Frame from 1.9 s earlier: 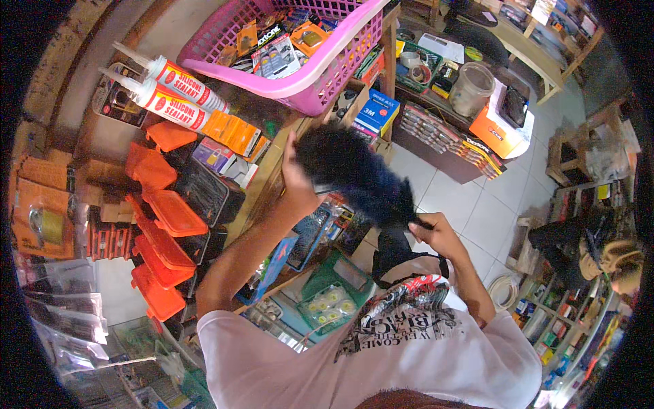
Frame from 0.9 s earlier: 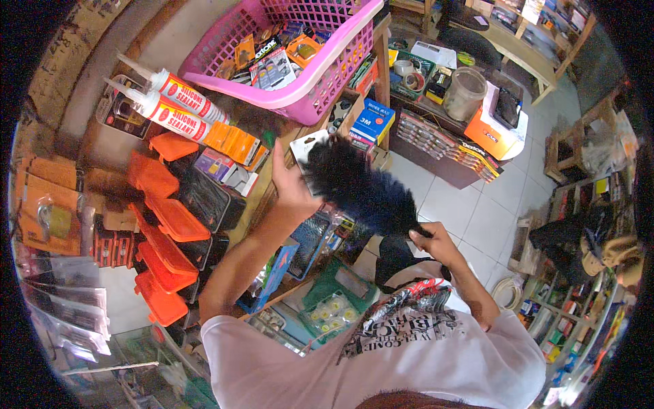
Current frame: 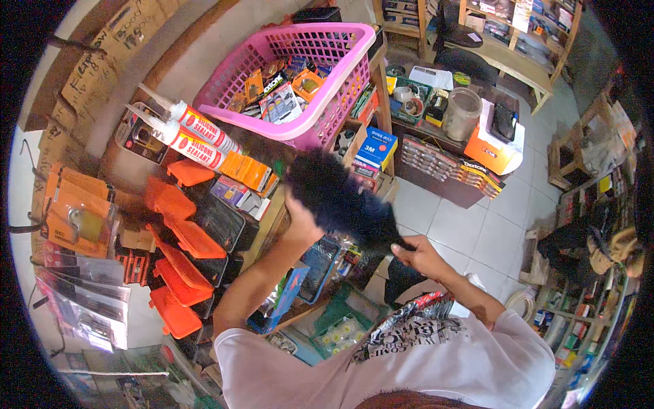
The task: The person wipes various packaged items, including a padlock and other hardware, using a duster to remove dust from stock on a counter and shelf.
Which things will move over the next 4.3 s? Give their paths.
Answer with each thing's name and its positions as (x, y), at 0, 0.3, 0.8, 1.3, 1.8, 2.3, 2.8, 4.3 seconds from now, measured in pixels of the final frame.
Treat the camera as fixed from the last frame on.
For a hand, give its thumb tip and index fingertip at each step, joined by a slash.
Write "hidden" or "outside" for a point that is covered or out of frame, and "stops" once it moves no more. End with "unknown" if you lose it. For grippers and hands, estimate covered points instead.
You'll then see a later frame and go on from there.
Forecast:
black feather duster with pink handle: (353, 210) (351, 212) (358, 203) (358, 176) (293, 77) (299, 98) stops
orange carded brass padlock pack: hidden hidden (309, 192) (320, 190) (330, 189) (344, 185) (339, 177) (86, 233)
left hand: (296, 171)/(339, 157) (302, 171)/(348, 164) (295, 163)/(335, 148) (298, 168)/(323, 154) (296, 162)/(342, 164) (323, 167)/(351, 168) (295, 163)/(304, 155) (298, 177)/(311, 172)
right hand: (396, 245)/(399, 256) (391, 246)/(396, 258) (394, 246)/(391, 255) (411, 241)/(411, 236) (317, 90)/(293, 82) (378, 130)/(362, 127) (344, 194)/(343, 185) (99, 257)/(101, 248)

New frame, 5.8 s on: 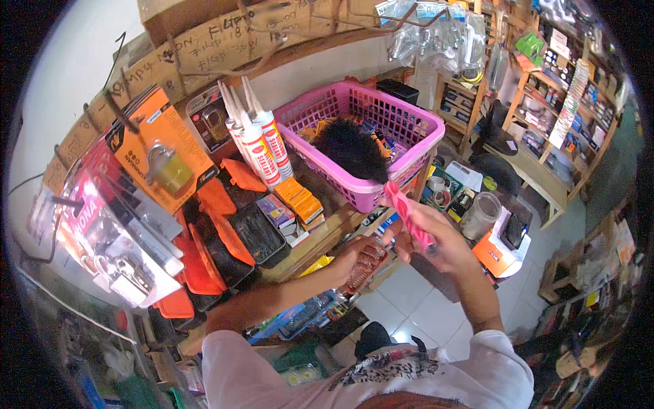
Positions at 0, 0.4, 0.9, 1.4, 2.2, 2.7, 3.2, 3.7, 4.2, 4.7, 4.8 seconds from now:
black feather duster with pink handle: (368, 166) (385, 111) (348, 160) (351, 157) (351, 157) (351, 157) (346, 151) (391, 188) (373, 261) (393, 268) (399, 276)
orange carded brass padlock pack: (382, 147) (382, 147) (382, 147) (379, 153) (450, 201) (386, 253) (374, 251) (371, 248) (367, 258) (362, 268) (362, 265)
left hand: (373, 238)/(379, 245) (372, 234)/(374, 241) (366, 239)/(372, 243) (371, 232)/(373, 238) (377, 236)/(385, 246) (377, 244)/(386, 244) (364, 229)/(379, 233) (357, 219)/(384, 232) (353, 222)/(382, 228) (350, 222)/(380, 225) (352, 223)/(382, 231)
right hand: (415, 209)/(386, 204) (435, 150)/(406, 143) (387, 165)/(389, 173) (376, 159)/(392, 153) (443, 208)/(446, 188) (395, 253)/(404, 231) (383, 182)/(392, 176) (416, 279)/(413, 275) (413, 304)/(409, 309) (427, 305)/(427, 312) (429, 308)/(428, 315)

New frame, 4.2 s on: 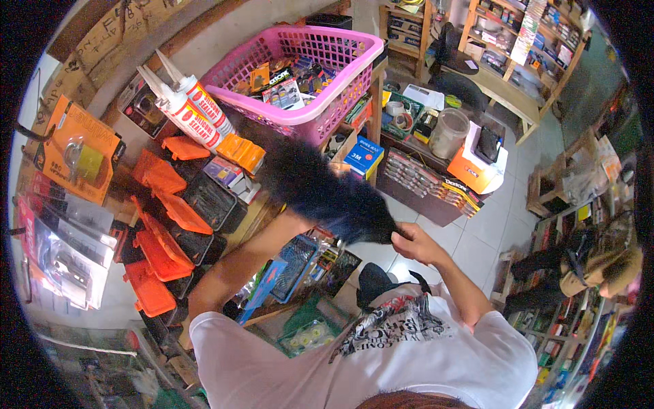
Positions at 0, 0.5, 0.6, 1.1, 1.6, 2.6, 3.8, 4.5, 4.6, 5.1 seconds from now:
black feather duster with pink handle: (337, 199) (363, 202) (372, 210) (362, 204) (372, 209) (372, 213) (376, 213) (378, 196) (370, 205) (358, 221)
orange carded brass padlock pack: (324, 196) (321, 209) (321, 206) (323, 207) (324, 209) hidden (325, 204) (318, 182) (314, 165) (322, 169)
right hand: (390, 236)/(389, 242) (408, 233)/(411, 242) (411, 236)/(413, 244) (409, 235)/(418, 248) (412, 238)/(414, 246) (405, 245)/(405, 256) (403, 250)/(408, 265) (417, 244)/(412, 232) (416, 247)/(411, 233) (408, 253)/(407, 255)

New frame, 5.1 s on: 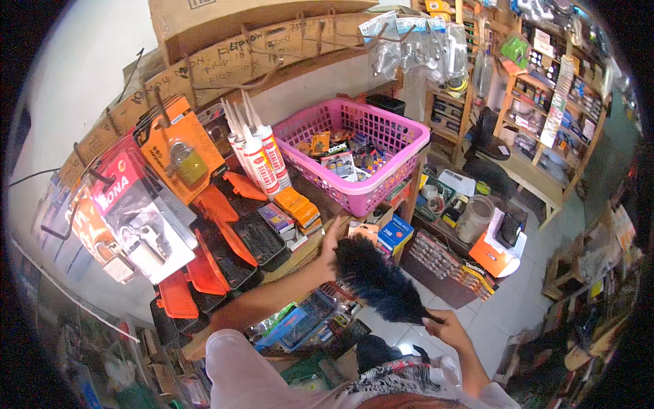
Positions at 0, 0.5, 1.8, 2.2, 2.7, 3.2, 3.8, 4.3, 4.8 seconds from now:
black feather duster with pink handle: (383, 286) (395, 275) (387, 270) (390, 275) (400, 279) (402, 293) (390, 299) (383, 294) (378, 282)
orange carded brass padlock pack: (363, 235) (351, 248) (348, 252) (349, 250) (357, 245) (360, 245) (362, 246) (356, 237) (355, 233)
left hand: (337, 216)/(372, 226) (340, 216)/(369, 231) (342, 217)/(368, 219) (338, 216)/(365, 227) (335, 217)/(374, 229) (336, 217)/(374, 231) (349, 223)/(378, 239) (342, 221)/(373, 231) (347, 224)/(374, 230)
right hand: (423, 319)/(421, 322) (433, 311)/(429, 307) (416, 309)/(418, 317) (419, 317)/(417, 316) (432, 317)/(430, 311) (438, 325)/(437, 316) (427, 331)/(425, 327) (413, 328)/(411, 329) (405, 326)/(403, 327)

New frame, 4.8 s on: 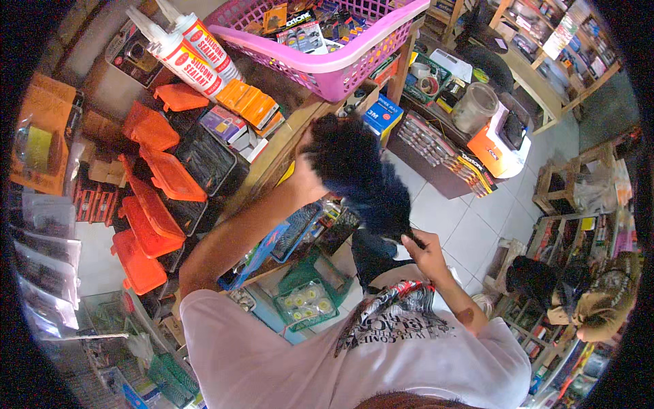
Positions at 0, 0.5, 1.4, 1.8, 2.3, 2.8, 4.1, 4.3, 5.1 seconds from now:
black feather duster with pink handle: (366, 182) (361, 179) (377, 162) (374, 167) (382, 169) (376, 196) (359, 193) (354, 186) (369, 173)
orange carded brass padlock pack: (330, 126) (328, 120) (323, 151) (326, 161) (323, 145) (327, 136) (332, 122) (328, 120) (326, 141)
left hand: (318, 114)/(356, 119) (313, 118)/(351, 115) (314, 115)/(350, 111) (316, 115)/(352, 112) (308, 114)/(347, 113) (301, 112)/(351, 114) (306, 112)/(359, 117) (316, 118)/(359, 124) (311, 114)/(360, 118)
right hand: (403, 239)/(399, 238) (409, 227)/(407, 220) (413, 220)/(411, 222) (410, 221)/(409, 226) (420, 222)/(419, 224) (408, 242)/(409, 251) (397, 243)/(393, 243) (395, 238)/(390, 239) (401, 232)/(396, 236)

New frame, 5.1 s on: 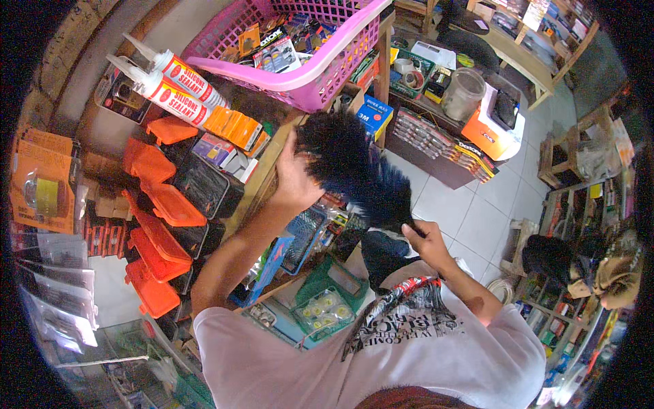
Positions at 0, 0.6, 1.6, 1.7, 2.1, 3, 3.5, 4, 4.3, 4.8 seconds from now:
black feather duster with pink handle: (363, 177) (365, 170) (363, 180) (362, 186) (371, 191) (359, 198) (361, 176) (348, 179) (354, 168) (341, 185)
orange carded brass padlock pack: (313, 151) (314, 168) (305, 129) (308, 132) (315, 141) (314, 140) (298, 150) hidden hidden hidden
left hand: (295, 128)/(342, 124) (304, 128)/(348, 121) (309, 132)/(342, 130) (318, 137)/(348, 138) (286, 121)/(339, 122) (281, 122)/(339, 119) (284, 122)/(342, 122) (281, 126)/(341, 120) (277, 125)/(346, 121) (302, 128)/(346, 128)
right hand: (402, 231)/(399, 235) (400, 222)/(405, 238) (405, 234)/(402, 235) (407, 233)/(405, 233) (414, 236)/(414, 236) (408, 232)/(417, 245) (402, 229)/(400, 234) (396, 222)/(395, 229) (395, 222)/(393, 231) (391, 225)/(390, 232)

